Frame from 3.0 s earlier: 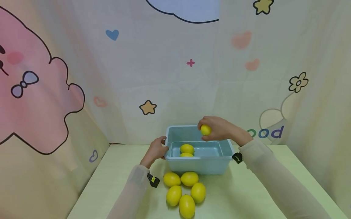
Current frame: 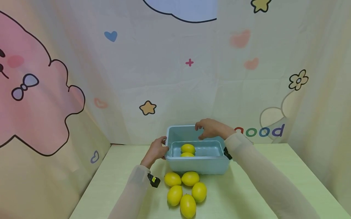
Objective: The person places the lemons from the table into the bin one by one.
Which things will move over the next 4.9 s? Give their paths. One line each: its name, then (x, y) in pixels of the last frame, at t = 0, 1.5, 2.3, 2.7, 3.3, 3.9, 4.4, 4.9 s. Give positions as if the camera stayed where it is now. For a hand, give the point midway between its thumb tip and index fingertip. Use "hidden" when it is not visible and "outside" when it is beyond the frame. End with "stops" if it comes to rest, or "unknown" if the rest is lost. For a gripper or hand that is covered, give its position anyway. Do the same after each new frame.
right hand: (198, 133) (197, 151) (196, 171) (196, 182) (195, 190) (195, 193) stops

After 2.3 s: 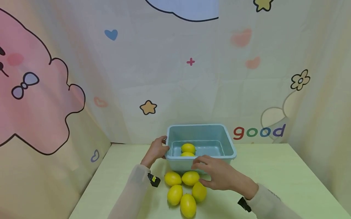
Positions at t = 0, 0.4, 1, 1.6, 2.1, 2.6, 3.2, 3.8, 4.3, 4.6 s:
yellow lemon: (200, 192) (200, 192) (200, 192) (200, 192) (199, 193) (200, 195) (202, 199) (203, 198) (204, 196) (203, 192)
right hand: (196, 171) (196, 182) (195, 190) (195, 193) (194, 195) (196, 196) (198, 198) (200, 196) (200, 194) (199, 190)

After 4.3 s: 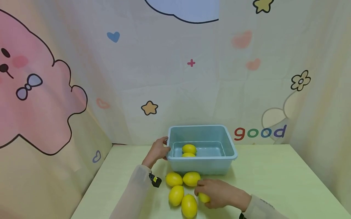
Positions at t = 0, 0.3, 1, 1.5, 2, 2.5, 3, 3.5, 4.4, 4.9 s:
yellow lemon: (205, 196) (204, 192) (204, 173) (206, 160) (207, 153) (205, 143) (204, 134) (205, 127) (204, 127) (203, 131)
right hand: (201, 195) (200, 191) (199, 173) (200, 159) (202, 153) (201, 145) (201, 136) (202, 128) (200, 129) (200, 132)

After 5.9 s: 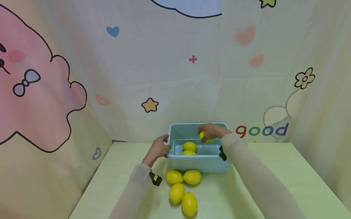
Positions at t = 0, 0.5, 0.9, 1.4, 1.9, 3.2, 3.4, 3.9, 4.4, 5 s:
yellow lemon: (206, 136) (214, 149) stops
right hand: (200, 136) (201, 133) (205, 129) (214, 128) (224, 130) (229, 136) stops

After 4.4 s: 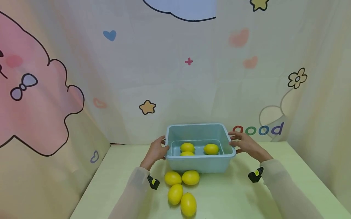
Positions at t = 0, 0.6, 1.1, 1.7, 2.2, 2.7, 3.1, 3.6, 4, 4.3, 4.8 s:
left hand: (170, 139) (170, 137) (173, 141) (176, 150) (179, 163) (181, 174) (180, 180) (181, 187) (182, 188) (181, 190) (179, 197)

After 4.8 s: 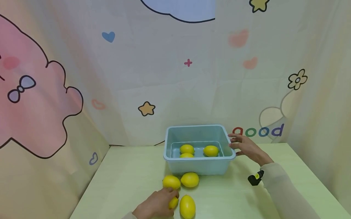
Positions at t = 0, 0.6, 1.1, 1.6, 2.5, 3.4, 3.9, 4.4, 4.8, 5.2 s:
yellow lemon: (172, 203) (171, 203) (170, 195) (172, 184) (173, 160) (174, 140) (177, 135) (185, 132) (188, 132) (186, 135)
left hand: (178, 200) (177, 200) (176, 191) (177, 181) (179, 157) (180, 140) (182, 135) (189, 133) stops

